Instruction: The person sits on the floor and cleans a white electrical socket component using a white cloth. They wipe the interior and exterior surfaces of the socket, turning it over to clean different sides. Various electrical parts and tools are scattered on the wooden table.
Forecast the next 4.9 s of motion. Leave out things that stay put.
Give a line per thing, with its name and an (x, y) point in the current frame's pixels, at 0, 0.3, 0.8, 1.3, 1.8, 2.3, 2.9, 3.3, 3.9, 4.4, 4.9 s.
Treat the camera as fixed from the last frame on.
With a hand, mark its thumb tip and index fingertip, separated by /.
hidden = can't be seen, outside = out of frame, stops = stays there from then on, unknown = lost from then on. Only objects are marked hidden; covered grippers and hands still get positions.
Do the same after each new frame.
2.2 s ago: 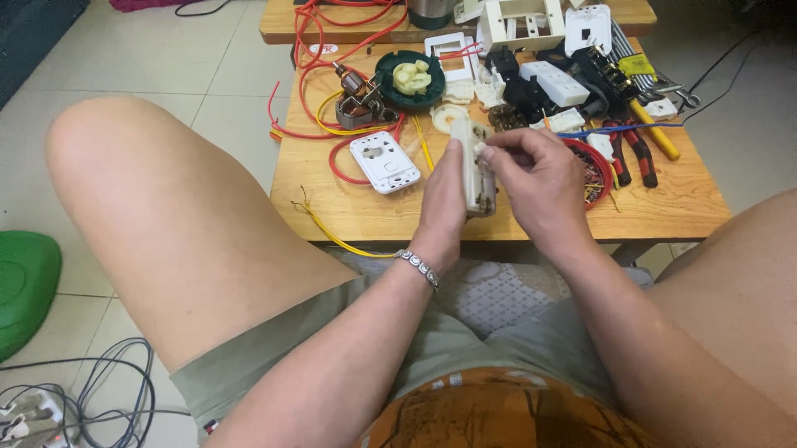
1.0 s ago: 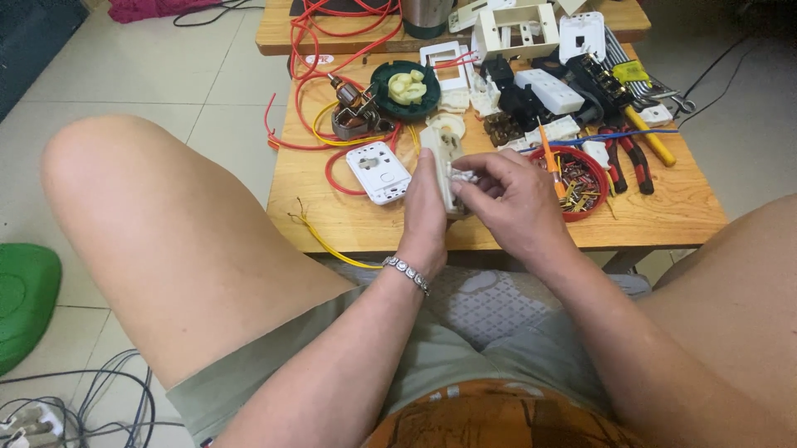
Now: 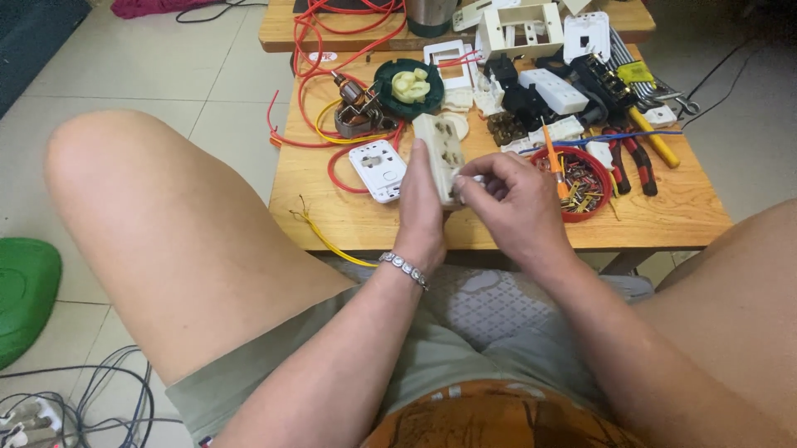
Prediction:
off-white rectangular socket housing: (440, 159) (438, 158) (453, 157) (465, 164) (473, 169) (502, 191) (486, 184) (474, 184) (470, 185) (446, 165) (430, 160)
small white cloth: (463, 185) (462, 184) (481, 176) (495, 175) (499, 175) (517, 143) (495, 152) (474, 166) (472, 170) (454, 194) (454, 197)
left hand: (412, 139)/(433, 142) (410, 133)/(427, 133) (423, 131)/(444, 138) (440, 133)/(475, 153) (446, 132)/(480, 154) (487, 148)/(497, 174) (477, 148)/(489, 166) (463, 147)/(477, 165) (455, 151)/(468, 168) (422, 140)/(439, 154) (394, 135)/(423, 141)
right hand: (463, 185)/(465, 177) (457, 187)/(457, 179) (478, 167)/(485, 162) (488, 164)/(495, 163) (492, 165)/(501, 162) (519, 132)/(519, 122) (497, 160)/(503, 149) (474, 174)/(479, 166) (475, 176)/(478, 169) (461, 198)/(462, 188) (463, 204)/(464, 194)

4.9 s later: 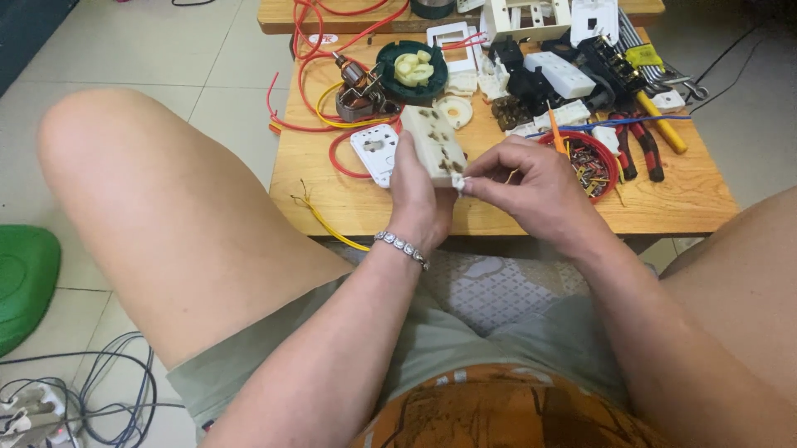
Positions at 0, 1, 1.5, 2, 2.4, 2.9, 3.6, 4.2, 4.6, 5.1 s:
off-white rectangular socket housing: (435, 146) (433, 148) (436, 149) (440, 142) (461, 146) (469, 151) (485, 166) (471, 162) (509, 174) (502, 152)
small white cloth: (460, 183) (475, 170) (455, 176) (473, 171) (490, 156) (497, 156) (507, 141) (472, 181) (540, 116) (527, 125)
left hand: (398, 119)/(428, 126) (395, 118)/(419, 125) (403, 127)/(425, 133) (404, 116)/(440, 119) (429, 125)/(459, 127) (436, 130)/(458, 132) (472, 131)/(476, 144) (457, 132)/(467, 161) (502, 129)/(509, 166) (518, 171)/(485, 124)
right hand: (469, 190)/(470, 179) (480, 176)/(480, 157) (453, 180)/(462, 165) (475, 177)/(476, 164) (491, 163)/(497, 149) (493, 164)/(497, 150) (507, 152)/(509, 134) (477, 185)/(477, 169) (550, 116)/(553, 108) (531, 127)/(537, 111)

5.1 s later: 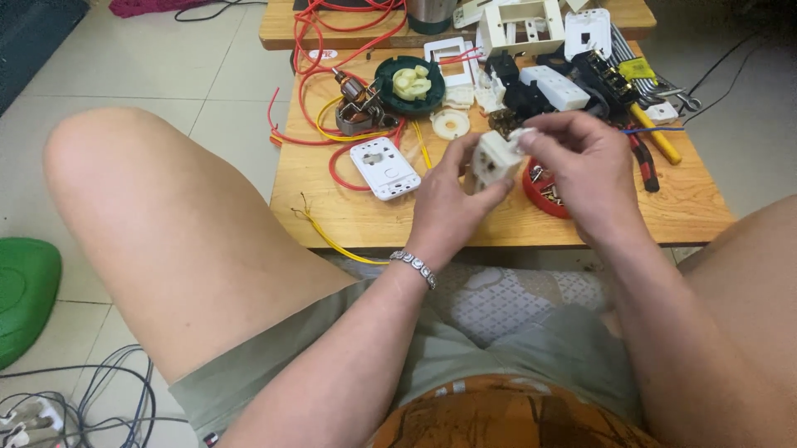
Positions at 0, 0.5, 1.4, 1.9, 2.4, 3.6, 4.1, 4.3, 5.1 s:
off-white rectangular socket housing: (496, 164) (500, 172) (488, 173) (479, 171) (491, 160) (506, 182) (500, 182) (509, 185) (488, 178)
small white cloth: (519, 138) (497, 160) (508, 153) (485, 158) (512, 141) (516, 139) (506, 146) (513, 140) (524, 131)
left hand: (512, 182)/(480, 137) (511, 195)/(486, 149) (500, 187)/(495, 153) (496, 181)/(487, 149) (499, 178)/(492, 141) (528, 203)/(502, 149) (522, 199)/(496, 148) (529, 206)/(505, 151) (470, 143)/(496, 160)
right hand: (523, 140)/(529, 124) (507, 168)/(509, 154) (504, 160)/(505, 145) (488, 162)/(489, 145) (514, 150)/(515, 138) (525, 132)/(524, 127) (513, 140)/(514, 130) (524, 132)/(523, 127) (527, 131)/(533, 122)

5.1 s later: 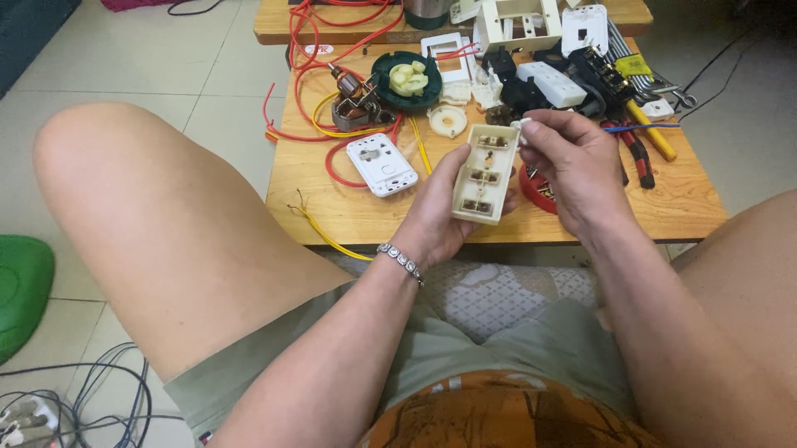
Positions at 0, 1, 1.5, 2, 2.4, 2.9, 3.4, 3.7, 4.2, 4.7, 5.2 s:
off-white rectangular socket housing: (486, 174) (461, 171) (463, 181) (458, 180) (471, 197) (478, 189) (484, 193) (457, 173) (498, 179) (507, 180) (491, 176)
small white cloth: (522, 127) (467, 180) (468, 183) (464, 184) (478, 168) (501, 143) (506, 143) (476, 182) (513, 146) (522, 140) (507, 155)
left hand: (467, 139)/(493, 156) (460, 164)/(455, 153) (461, 177)/(461, 167) (455, 174)/(459, 173) (474, 180)/(481, 177) (480, 183)/(483, 176) (484, 182)/(492, 188) (435, 148)/(445, 156) (485, 149)/(475, 146) (510, 163)/(491, 147) (496, 151)/(475, 146)
right hand: (524, 127)/(530, 117) (472, 186)/(475, 168) (476, 184)/(475, 170) (471, 190)/(470, 174) (488, 172)/(489, 157) (504, 150)/(510, 137) (511, 149)/(517, 138) (485, 183)/(480, 173) (514, 154)/(521, 138) (521, 148)/(530, 134) (506, 166)/(497, 148)

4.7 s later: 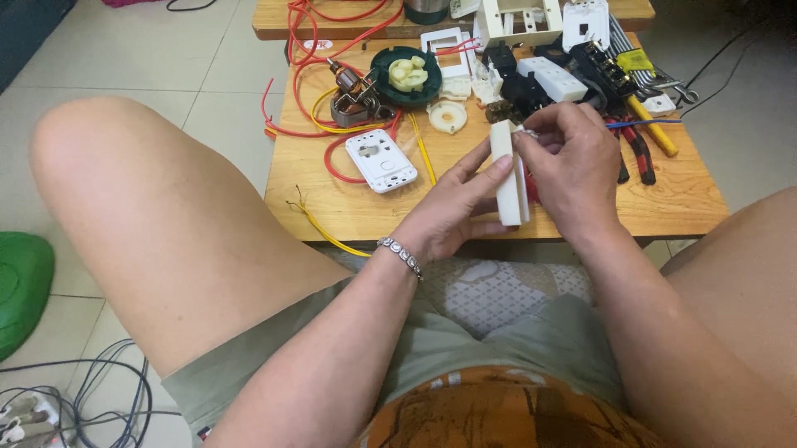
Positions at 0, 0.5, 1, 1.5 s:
off-white rectangular socket housing: (508, 173) (492, 169) (493, 169) (502, 177)
small white cloth: (523, 132) (508, 147) hidden hidden
left hand: (511, 155)/(492, 139) (497, 143)/(475, 139) (501, 151)/(475, 135) (510, 161)/(486, 140)
right hand: (522, 141)/(532, 126) (507, 159)/(497, 140) (503, 165)/(505, 157) (511, 156)/(514, 144)

